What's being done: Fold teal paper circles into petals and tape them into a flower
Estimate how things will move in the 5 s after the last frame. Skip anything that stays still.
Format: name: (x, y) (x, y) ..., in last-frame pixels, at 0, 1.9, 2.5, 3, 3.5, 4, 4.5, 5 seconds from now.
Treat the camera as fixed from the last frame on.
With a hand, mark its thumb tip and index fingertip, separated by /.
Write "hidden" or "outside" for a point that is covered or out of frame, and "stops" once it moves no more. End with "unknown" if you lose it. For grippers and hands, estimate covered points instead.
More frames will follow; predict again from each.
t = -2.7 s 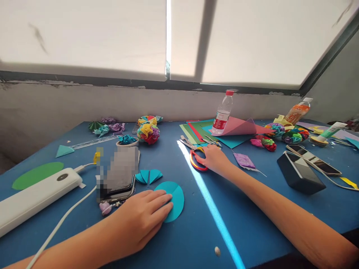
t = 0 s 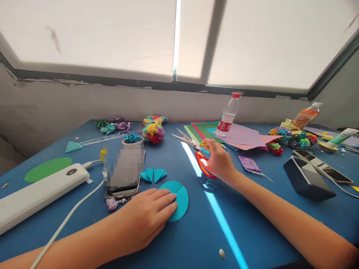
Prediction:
scissors with red and yellow handles: (200, 151) (194, 172) (196, 155) (196, 136) (196, 123) (197, 125) (206, 130) (210, 136)
left hand: (166, 216)/(179, 210) (166, 218)/(173, 216) (166, 212)/(177, 210) stops
right hand: (205, 155)/(203, 142) (207, 171)/(188, 174) (199, 151)/(191, 144) unknown

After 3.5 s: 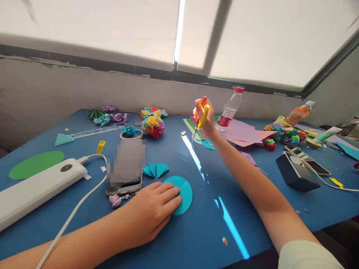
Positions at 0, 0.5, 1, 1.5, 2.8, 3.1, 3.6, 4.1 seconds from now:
scissors with red and yellow handles: (201, 120) (203, 122) (211, 127) (216, 134) (195, 159) (195, 164) (190, 161) (190, 161)
left hand: (172, 212)/(183, 205) (173, 211)/(183, 206) (173, 211)/(183, 206) (173, 210)/(183, 206) (180, 218)/(175, 204) (173, 204)/(176, 205) (178, 208)/(175, 208) (169, 201)/(176, 202)
right hand: (198, 107)/(190, 105) (193, 110)/(198, 106) (206, 122)/(211, 110) (228, 113)/(221, 119) (190, 169)/(186, 166) (199, 172)/(185, 166) (193, 202)/(188, 190) (197, 212)/(186, 209)

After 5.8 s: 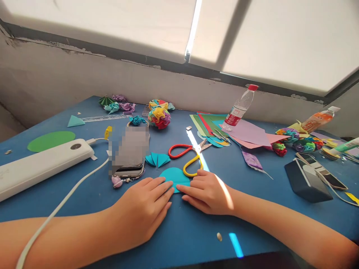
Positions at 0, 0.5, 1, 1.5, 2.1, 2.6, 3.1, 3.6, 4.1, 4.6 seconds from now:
teal paper circle: (174, 181) (174, 180) (174, 180) (174, 180) (174, 179) (174, 180) (173, 182) (167, 196) (169, 186) (176, 186)
left hand: (169, 203)/(178, 194) (165, 192)/(175, 187) (169, 197)/(174, 189) (171, 200)/(177, 192) (171, 202)/(176, 195) (171, 202)/(165, 205) (167, 203)/(169, 208) (179, 192)/(176, 190) (177, 185)/(175, 169) (179, 191)/(188, 187)
right hand: (185, 198)/(178, 189) (185, 195)/(179, 189) (186, 192)/(180, 189) (186, 192)/(180, 187) (184, 203)/(179, 187) (185, 203)/(193, 199) (183, 196)/(180, 194) (189, 204)/(187, 197) (186, 197)/(185, 196) (187, 186)/(186, 186)

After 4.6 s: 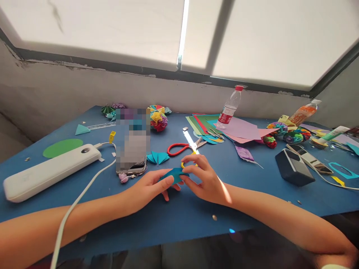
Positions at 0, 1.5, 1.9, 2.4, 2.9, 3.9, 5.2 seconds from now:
teal paper circle: (174, 176) (176, 184) (175, 181) (177, 171) (178, 179) (171, 168) (171, 177)
left hand: (177, 178)/(185, 177) (176, 191)/(172, 200) (176, 183)/(168, 196) (172, 170)/(169, 186) (182, 184)/(179, 180) (170, 162)/(171, 163) (174, 174)/(175, 171)
right hand: (184, 176)/(183, 176) (181, 187)/(178, 189) (183, 183)/(184, 189) (190, 175)/(190, 182) (190, 178)/(181, 177) (180, 165)/(170, 165) (177, 174)/(175, 175)

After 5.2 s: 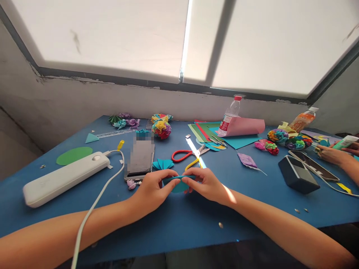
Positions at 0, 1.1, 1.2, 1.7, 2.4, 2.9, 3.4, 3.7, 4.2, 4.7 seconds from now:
teal paper circle: (177, 183) (180, 176) (179, 175) (187, 179) (179, 173) (179, 174) (182, 179) (182, 181) (179, 181) (179, 186)
left hand: (180, 180)/(180, 177) (179, 170)/(174, 180) (178, 168)/(174, 177) (190, 201)/(188, 189) (174, 172)/(179, 181) (172, 170)/(178, 167) (182, 176)/(181, 174) (181, 178)/(181, 176) (182, 179)/(183, 177) (181, 179)/(182, 182)
right hand: (182, 180)/(181, 181) (201, 160)/(187, 180) (191, 172)/(185, 185) (190, 179)/(200, 188) (186, 176)/(186, 181) (190, 172)/(180, 170) (196, 177)/(181, 171) (192, 175)/(182, 171) (187, 178)/(182, 178) (185, 181)/(183, 186)

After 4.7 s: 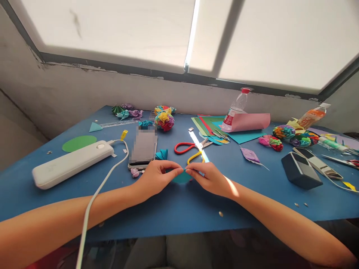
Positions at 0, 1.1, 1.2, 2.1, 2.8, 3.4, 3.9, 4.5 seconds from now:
teal paper circle: (182, 176) (181, 174) (180, 171) (183, 169) (182, 177) (183, 172) (184, 167) (186, 169)
left hand: (184, 169)/(185, 172) (185, 168)/(181, 166) (184, 169)/(181, 161) (185, 165)/(183, 169) (184, 171)/(181, 181) (185, 165)/(181, 175) (187, 167)/(186, 164) (185, 174)/(188, 164)
right hand: (188, 171)/(186, 177) (189, 175)/(181, 171) (189, 171)/(183, 169) (196, 164)/(185, 159) (191, 175)/(183, 170) (189, 170)/(182, 163) (191, 165)/(188, 162) (191, 169)/(189, 163)

